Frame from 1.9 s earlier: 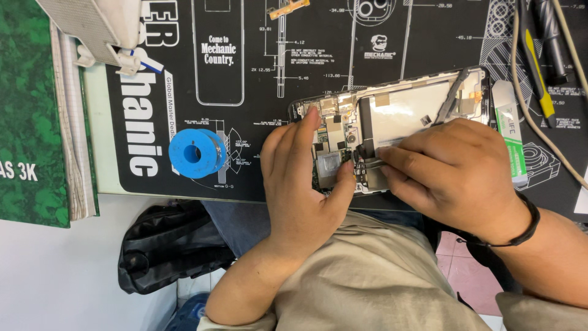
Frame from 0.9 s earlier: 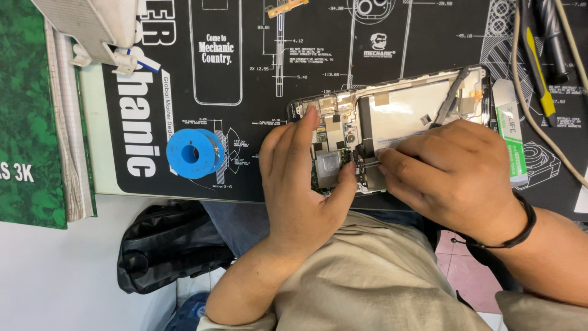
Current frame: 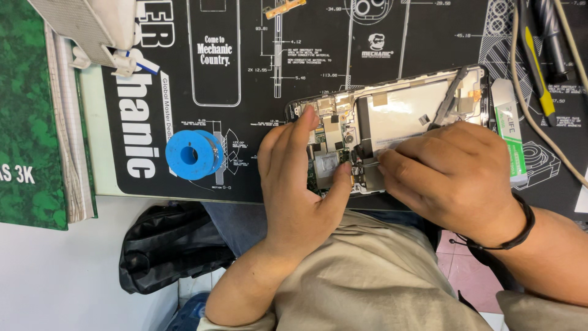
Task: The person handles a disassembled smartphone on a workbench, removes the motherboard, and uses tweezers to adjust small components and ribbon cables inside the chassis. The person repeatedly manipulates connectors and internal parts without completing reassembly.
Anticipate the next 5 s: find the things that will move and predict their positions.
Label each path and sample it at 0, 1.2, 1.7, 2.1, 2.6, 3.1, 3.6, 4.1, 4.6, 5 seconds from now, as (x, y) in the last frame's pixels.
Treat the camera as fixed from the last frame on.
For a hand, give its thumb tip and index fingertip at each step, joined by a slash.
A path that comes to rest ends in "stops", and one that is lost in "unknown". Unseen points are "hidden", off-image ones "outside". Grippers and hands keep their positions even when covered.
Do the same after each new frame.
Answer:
disassembled smartphone chassis: (389, 131) (390, 133) (390, 131) (390, 131) (389, 133) (390, 133) (391, 133) (390, 136) (387, 144) (376, 147)
curved metal tweezers: (372, 164) (372, 163) (372, 163) (372, 163) (372, 163) (373, 162) (374, 162) (374, 165) (443, 119) (433, 96)
left hand: (342, 167)/(310, 109) (343, 166)/(305, 107) (342, 168)/(305, 107) (342, 168)/(303, 106) (342, 168)/(303, 106) (341, 169)/(301, 107) (341, 169)/(305, 108) (333, 184)/(301, 119) (335, 205)/(302, 123) (334, 209)/(280, 114)
right hand: (385, 168)/(386, 161) (383, 172)/(384, 161) (384, 172)/(384, 159) (385, 173)/(383, 159) (382, 171)/(386, 156) (385, 171)/(390, 160) (385, 169)/(388, 159) (385, 170)/(387, 161) (425, 127)/(430, 113) (426, 101)/(429, 81)

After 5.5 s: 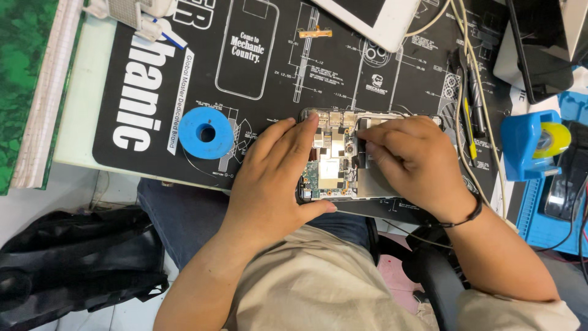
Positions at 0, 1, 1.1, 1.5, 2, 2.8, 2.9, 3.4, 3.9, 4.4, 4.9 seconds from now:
disassembled smartphone chassis: (372, 156) (374, 156) (374, 155) (377, 156) (377, 160) (382, 160) stops
curved metal tweezers: (379, 147) (395, 152) (429, 130) (431, 121) (381, 152) (371, 152) stops
left hand: (332, 210)/(313, 116) (337, 210)/(313, 119) (338, 208)/(312, 118) (330, 181)/(311, 109) (336, 141)/(339, 93) (343, 143)/(337, 93) (342, 142)/(336, 94) (344, 148)/(340, 93) (344, 144)/(336, 92) stops
right hand: (372, 149)/(366, 138) (382, 149)/(380, 136) (406, 135)/(412, 119) (420, 122)/(425, 111) (383, 159)/(384, 150) (381, 161)/(381, 149) stops

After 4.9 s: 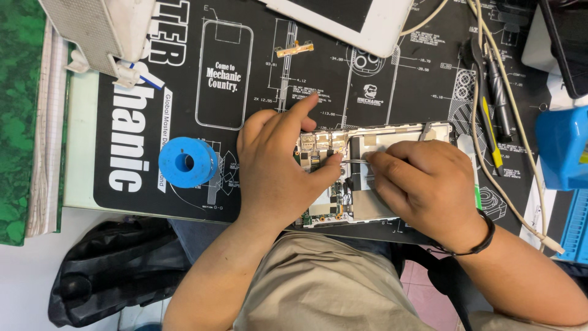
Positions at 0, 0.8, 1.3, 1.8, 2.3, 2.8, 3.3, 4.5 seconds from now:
curved metal tweezers: (366, 161) (366, 162) (365, 161) (366, 161) (368, 160) (369, 161) (388, 152) (379, 151)
left hand: (334, 160)/(318, 100) (334, 158)/(316, 100) (335, 159)/(317, 102) (335, 157)/(317, 103) (337, 159)/(323, 114) stops
right hand: (375, 172)/(372, 159) (374, 172)/(374, 161) (375, 173)/(373, 160) (375, 171)/(374, 160) (377, 168)/(376, 159) (378, 170)/(377, 161) (382, 160)/(380, 147) (378, 158)/(379, 149)

